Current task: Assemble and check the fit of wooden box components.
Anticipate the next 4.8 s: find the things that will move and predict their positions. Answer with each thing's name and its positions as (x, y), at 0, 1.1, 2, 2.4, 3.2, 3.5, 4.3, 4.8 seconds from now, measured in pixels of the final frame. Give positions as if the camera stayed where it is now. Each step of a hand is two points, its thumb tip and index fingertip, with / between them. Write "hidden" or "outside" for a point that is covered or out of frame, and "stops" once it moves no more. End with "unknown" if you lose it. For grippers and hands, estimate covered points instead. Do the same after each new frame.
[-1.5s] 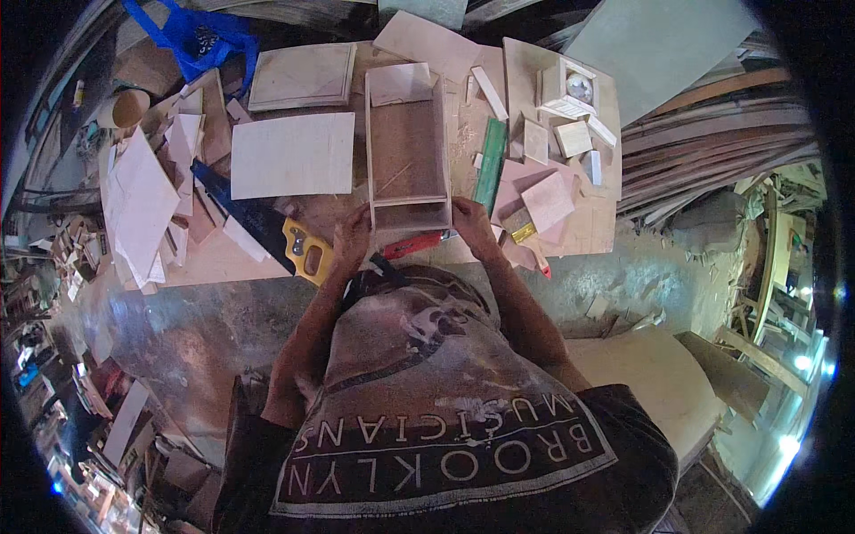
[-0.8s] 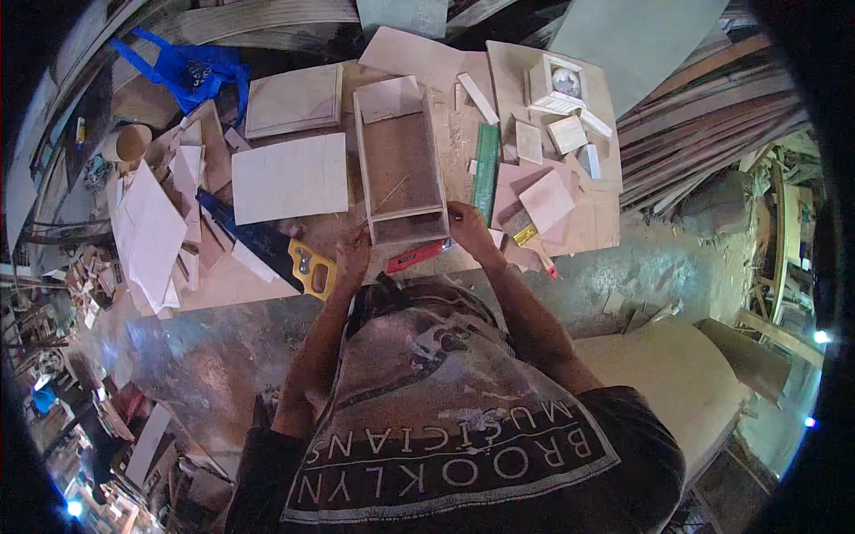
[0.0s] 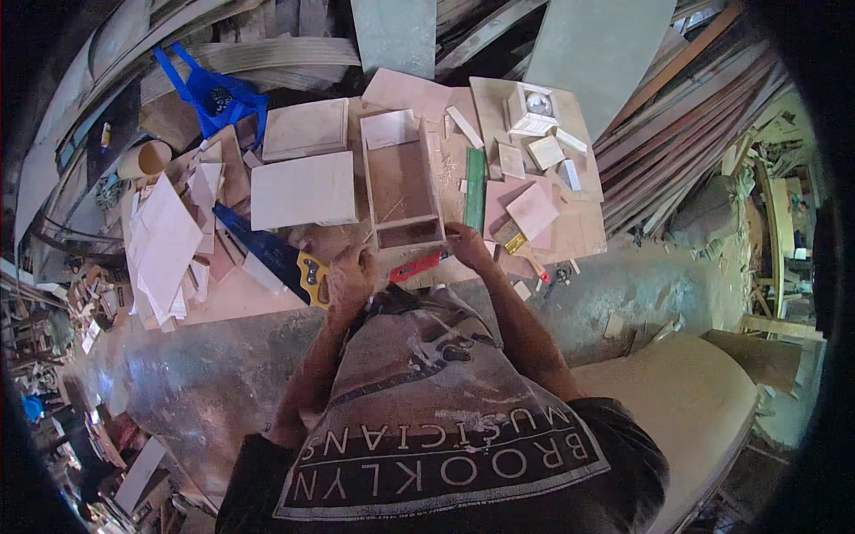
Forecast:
left hand: (370, 254)/(366, 239) (414, 231)/(418, 224) (370, 257)/(366, 245) (362, 244)/(368, 239) (369, 250)/(370, 242) (371, 247)/(372, 241) stops
right hand: (447, 237)/(443, 229) (434, 250)/(437, 222) (425, 230)/(416, 211) (467, 205)/(458, 203) (444, 227)/(438, 230) stops

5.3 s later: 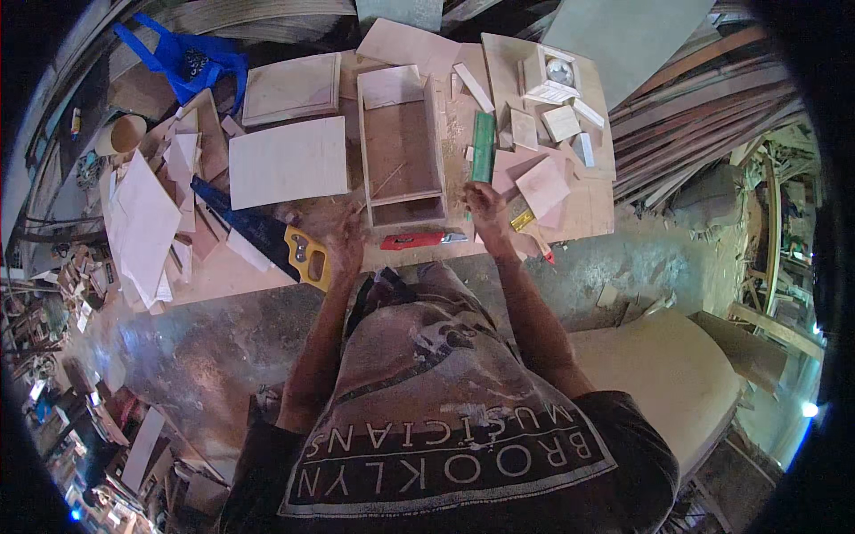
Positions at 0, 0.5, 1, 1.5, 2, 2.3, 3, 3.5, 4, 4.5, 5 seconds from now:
left hand: (354, 218)/(354, 208) (378, 207)/(384, 188) (371, 209)/(383, 196) (371, 208)/(382, 196) (379, 206)/(386, 191) (380, 206)/(383, 194) (378, 205)/(381, 201) (381, 208)/(381, 187) (358, 241)/(355, 221) (344, 245)/(338, 230) (330, 246)/(326, 254)
right hand: (466, 194)/(465, 186) (438, 204)/(436, 180) (440, 198)/(437, 187) (440, 201)/(438, 184) (454, 196)/(449, 188) (448, 192)/(445, 186) (445, 191)/(444, 187) (455, 194)/(452, 189) (463, 203)/(456, 198) (473, 215)/(469, 214) (487, 248)/(484, 242)

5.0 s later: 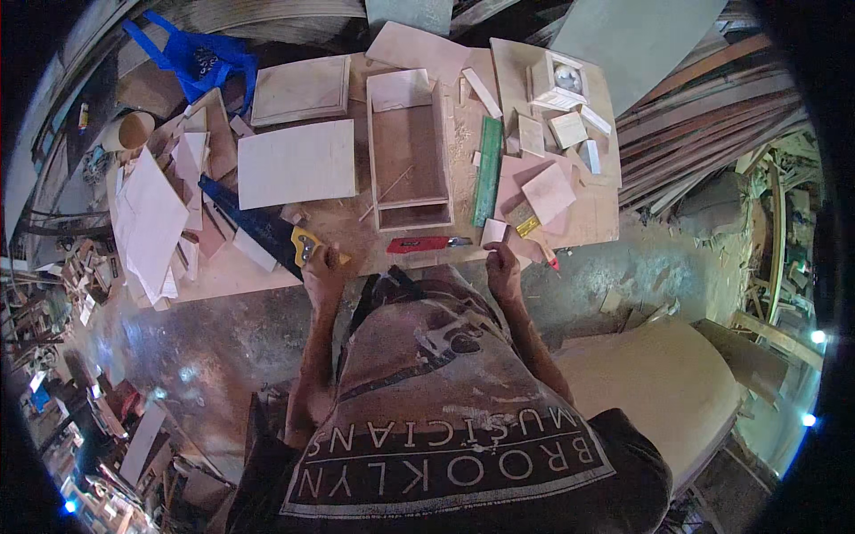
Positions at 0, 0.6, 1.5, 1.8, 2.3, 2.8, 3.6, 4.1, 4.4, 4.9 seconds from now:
small square wood block: (494, 232) (494, 232) (494, 232) (494, 232) (494, 232) (494, 232) (493, 231) (493, 246) (454, 216) (446, 213)
left hand: (339, 247)/(334, 254) (339, 291)/(336, 286) (430, 276)/(425, 265) (418, 321)/(416, 298) (403, 351)/(397, 338) (416, 354)/(420, 335) (367, 285)/(364, 284) (342, 265)/(337, 255) (335, 269)/(331, 260) (340, 273)/(333, 258)
right hand: (493, 253)/(490, 247) (494, 244)/(494, 249) (469, 261)/(475, 264) (423, 317)/(428, 288) (408, 347)/(415, 303) (416, 364)/(414, 299) (485, 239)/(502, 229) (486, 242)/(494, 222) (465, 232)/(463, 209) (459, 229)/(454, 206)

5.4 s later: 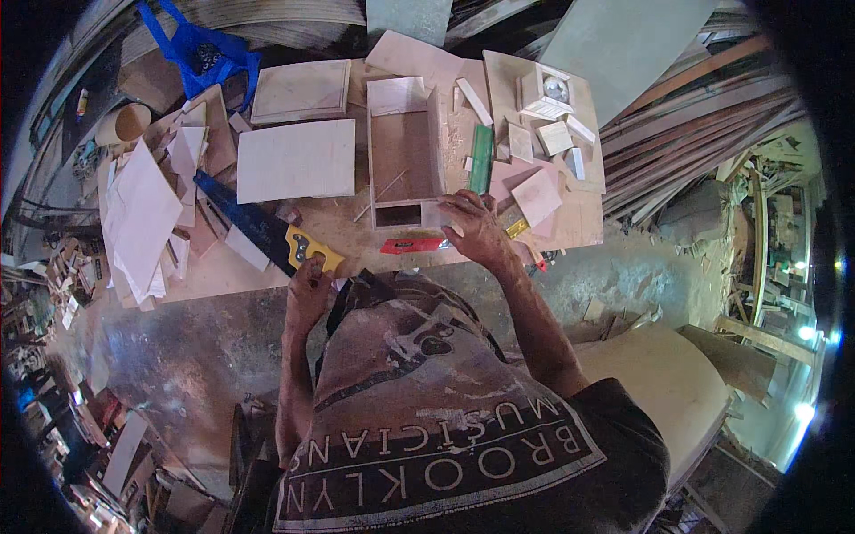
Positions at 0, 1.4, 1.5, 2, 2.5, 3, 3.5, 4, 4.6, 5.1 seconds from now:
small square wood block: (436, 214) (427, 213) (428, 213) (450, 210) (338, 250) (341, 221) stops
left hand: (329, 274)/(323, 260) (328, 275)/(320, 262) (328, 275)/(320, 262) (318, 275)/(314, 267) (276, 293)/(276, 283) (250, 295)/(247, 282) (260, 295)/(255, 281) (261, 296)/(257, 281) (274, 292)/(275, 280) (274, 286)/(271, 276)
right hand: (447, 232)/(443, 207) (441, 229)/(434, 189) (441, 228)/(434, 188) (452, 231)/(453, 190) (345, 262)/(348, 240) (343, 235)/(354, 210) (349, 237)/(359, 220) (352, 253)/(356, 231) (348, 267)/(336, 247) (345, 267)/(339, 258)

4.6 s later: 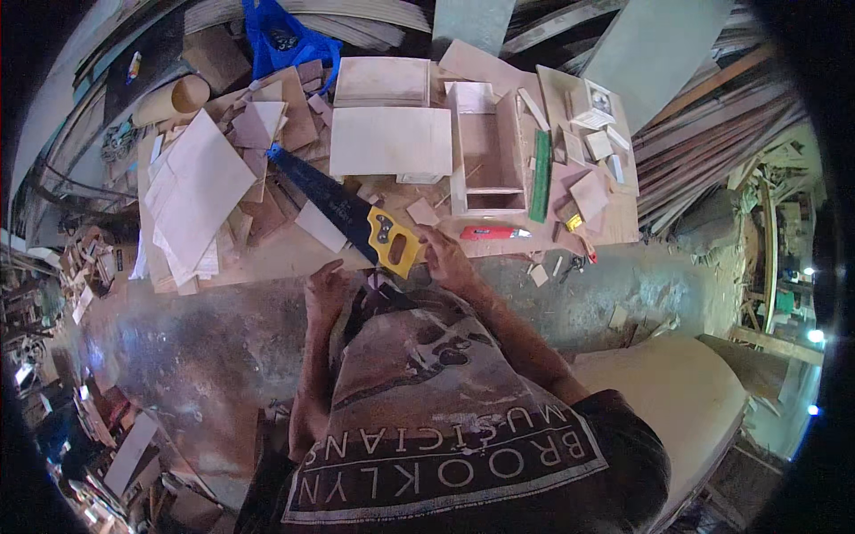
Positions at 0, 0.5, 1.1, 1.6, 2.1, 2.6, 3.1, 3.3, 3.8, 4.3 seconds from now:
hand saw with yellow handle: (347, 212) (347, 212) (330, 208) (200, 182) stops
small rectangular plywood panel: (321, 226) (321, 226) (321, 226) (331, 246) (307, 207) (199, 171) (179, 191) (175, 191) stops
left hand: (342, 277)/(343, 265) (343, 271)/(339, 260) (338, 253)/(297, 215) (353, 278)/(306, 243) (249, 269)/(246, 269) (170, 212)/(165, 212) (177, 213)/(175, 210) (175, 212)/(173, 208) (173, 210)/(173, 206) (170, 205)/(168, 192)
right hand: (427, 250)/(418, 229) (423, 251)/(419, 241) (393, 263)/(385, 215) (357, 259)/(359, 215) (333, 212)/(328, 189) (204, 164)/(194, 148) (190, 191)/(188, 166) (187, 194)/(186, 171) (188, 200)/(186, 177) (192, 191)/(188, 172)

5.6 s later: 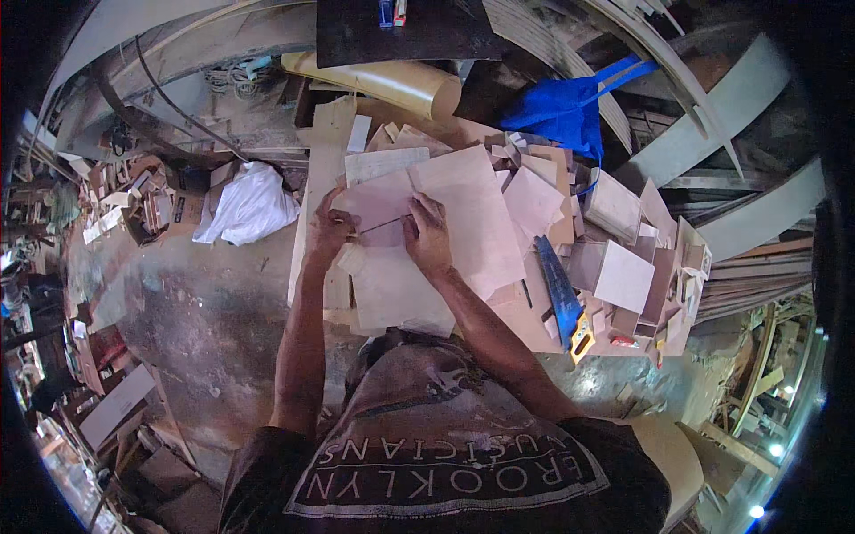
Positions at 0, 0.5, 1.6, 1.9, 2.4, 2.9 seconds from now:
hand saw with yellow handle: (564, 299) (564, 299) (564, 299) (605, 344) (618, 372) (659, 473)
small rectangular plywood panel: (379, 202) (379, 200) (509, 289) stops
large thin plywood sheet: (438, 238) (438, 238) (364, 238) (356, 321) (376, 372) (552, 410)
left hand: (359, 218)/(344, 189) (359, 215)/(347, 191) (264, 259)/(253, 236) (232, 340)/(232, 325) (264, 400)/(251, 383) (422, 444)/(401, 407)
right hand: (410, 221)/(413, 201) (399, 211)/(408, 189) (540, 323)/(548, 320) (571, 329)/(585, 322) (575, 345)/(582, 338) (598, 437)/(606, 427)

